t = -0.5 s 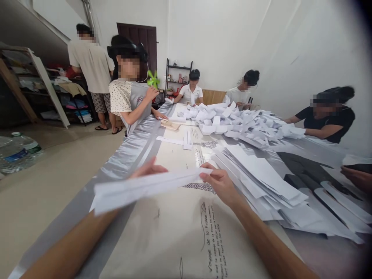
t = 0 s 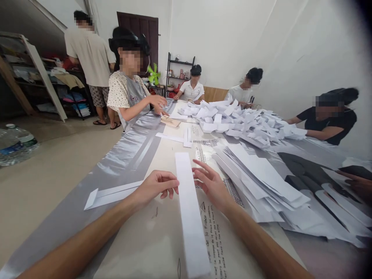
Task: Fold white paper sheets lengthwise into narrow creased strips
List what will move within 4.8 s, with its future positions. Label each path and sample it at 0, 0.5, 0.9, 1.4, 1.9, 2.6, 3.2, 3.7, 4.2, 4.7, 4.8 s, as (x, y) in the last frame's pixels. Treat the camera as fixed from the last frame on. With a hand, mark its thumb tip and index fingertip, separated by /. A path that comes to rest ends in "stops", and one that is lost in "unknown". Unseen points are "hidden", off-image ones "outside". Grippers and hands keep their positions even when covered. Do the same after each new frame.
white paper strip: (188, 205) (198, 204) (198, 208) (195, 208) (194, 212) (178, 188) (177, 182) (170, 175) (196, 203) (198, 206) (199, 206)
left hand: (181, 182)/(178, 189) (185, 186)/(185, 193) (188, 189)/(185, 198) (178, 172)/(179, 184) (178, 169)/(175, 187) (160, 155)/(163, 163) (162, 157)/(163, 168) (155, 154)/(156, 159) (172, 162)/(176, 165) (175, 165)/(174, 173) (174, 166)/(173, 172)
right hand: (196, 170)/(192, 161) (192, 171)/(187, 191) (192, 172)/(188, 186) (189, 175)/(177, 171) (179, 187)/(178, 171) (177, 192)/(179, 203) (183, 189)/(180, 198) (186, 190)/(184, 202) (181, 182)/(180, 197) (181, 185)/(182, 200) (182, 185)/(185, 203)

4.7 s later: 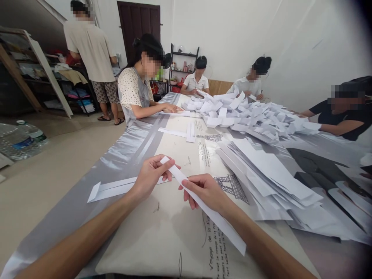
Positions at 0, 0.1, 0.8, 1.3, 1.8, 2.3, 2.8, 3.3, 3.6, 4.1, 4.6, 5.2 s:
white paper strip: (200, 201) (201, 202) (198, 192) (200, 204) (191, 214) (195, 214) (197, 214) (198, 213) (188, 215) (187, 216) (191, 213) (190, 212)
left hand: (176, 160)/(175, 168) (175, 160)/(174, 167) (179, 174)/(181, 171) (175, 160)/(170, 162) (174, 160)/(173, 156) (176, 162)/(175, 155) (175, 162)/(176, 157) (183, 167)/(181, 169) (184, 172)/(180, 182) (185, 173)/(180, 182) (184, 169)/(182, 180) (183, 170)/(180, 181)
right hand: (182, 181)/(183, 195) (184, 180)/(186, 198) (188, 184)/(192, 197) (183, 179)/(183, 188) (178, 183)/(182, 194) (183, 175)/(174, 186) (182, 179)/(177, 187) (184, 175)/(181, 184) (184, 177)/(188, 193) (184, 179)/(191, 195) (186, 172)/(177, 180) (186, 174)/(177, 177)

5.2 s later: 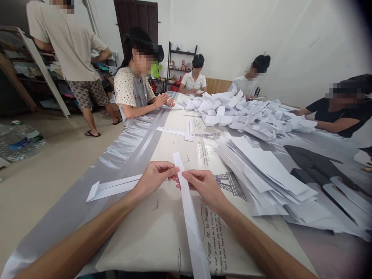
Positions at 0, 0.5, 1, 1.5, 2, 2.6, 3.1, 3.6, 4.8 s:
white paper strip: (189, 209) (187, 213) (188, 213) (195, 213) (192, 212) (196, 212) (194, 207) (176, 173) (167, 170)
left hand: (181, 168)/(179, 179) (179, 164)/(173, 175) (174, 159)/(171, 170) (171, 155)/(166, 169) (180, 163)/(183, 172) (180, 165)/(182, 176) (180, 167)/(178, 182) (171, 155)/(176, 166) (128, 135)/(137, 145)
right hand: (184, 171)/(175, 175) (180, 179)/(178, 189) (179, 180)/(174, 188) (180, 178)/(176, 185) (179, 176)/(174, 185) (180, 177)/(175, 186) (177, 183)/(176, 194) (176, 182)/(177, 197) (182, 182)/(182, 199)

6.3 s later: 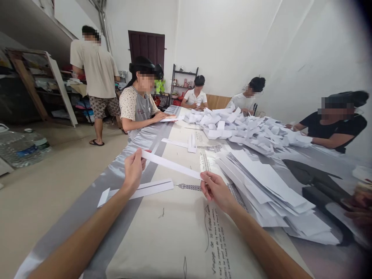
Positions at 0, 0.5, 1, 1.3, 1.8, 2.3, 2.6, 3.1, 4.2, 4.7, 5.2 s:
white paper strip: (172, 165) (181, 166) (195, 170) (199, 164) (194, 181) (203, 192) (206, 179) (203, 177) (194, 179) (188, 174) (186, 174)
white paper strip with folded end: (138, 191) (138, 191) (138, 191) (138, 191) (138, 191) (138, 191) (138, 191) (138, 191) (144, 189) (176, 174) (176, 172)
left hand: (143, 148)/(149, 154) (157, 157)/(157, 153) (182, 180)/(183, 178) (189, 180)/(191, 182) (192, 181)/(193, 193) (197, 210)/(195, 219) (186, 191)/(183, 200) (187, 188)/(186, 195) (112, 210)/(129, 201) (182, 195)/(181, 189) (181, 195)/(188, 185)
right hand: (201, 172)/(205, 186) (212, 167)/(212, 176) (228, 160)/(214, 161) (209, 170)/(201, 166) (202, 174)/(200, 184) (226, 161)/(225, 163) (235, 162)/(237, 164) (228, 164)/(229, 167) (194, 193)/(185, 195) (194, 200)/(187, 198) (192, 202)/(188, 203)

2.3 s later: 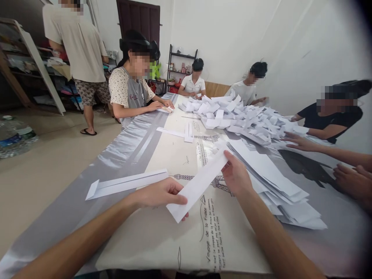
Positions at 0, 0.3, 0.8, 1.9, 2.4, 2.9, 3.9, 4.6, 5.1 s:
white paper strip: (199, 184) (203, 169) (199, 168) (190, 169) (183, 165) (182, 165) (181, 168) stops
white paper strip with folded end: (128, 183) (128, 183) (128, 183) (135, 181) (171, 164) (171, 163) (172, 169) stops
left hand: (192, 203)/(191, 211) (182, 183)/(178, 191) (182, 180)/(182, 187) (101, 203)/(120, 193) (177, 186)/(176, 180) (177, 186)/(183, 175) (185, 161)/(187, 151) (186, 162)/(188, 152) (186, 164)/(187, 154)
right hand: (224, 151)/(223, 153) (234, 152)/(235, 154) (226, 154)/(227, 157) (189, 184)/(181, 186) (190, 191)/(182, 189) (188, 193)/(184, 194) (181, 192)/(175, 193) (183, 194)/(178, 194) (184, 191)/(180, 195)

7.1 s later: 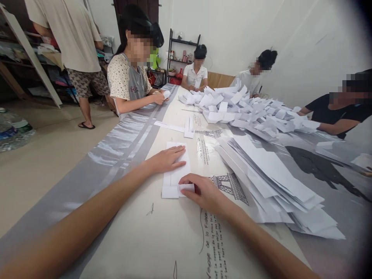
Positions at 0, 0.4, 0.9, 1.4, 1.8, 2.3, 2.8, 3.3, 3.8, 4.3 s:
left hand: (185, 163)/(187, 151) (186, 163)/(187, 151) (186, 163)/(187, 152) (185, 164)/(186, 151) (185, 163)/(187, 151) (185, 164)/(187, 152) (185, 163)/(187, 151) (185, 163)/(187, 151) (189, 161)/(190, 152) (187, 173)/(188, 160)
right hand: (184, 191)/(181, 187) (184, 194)/(183, 190) (182, 194)/(183, 199) (184, 194)/(182, 190) (189, 196)/(181, 195) (190, 197)/(183, 200) (190, 204)/(179, 196) (195, 215)/(180, 197) (192, 215)/(180, 197) (189, 211)/(180, 197)

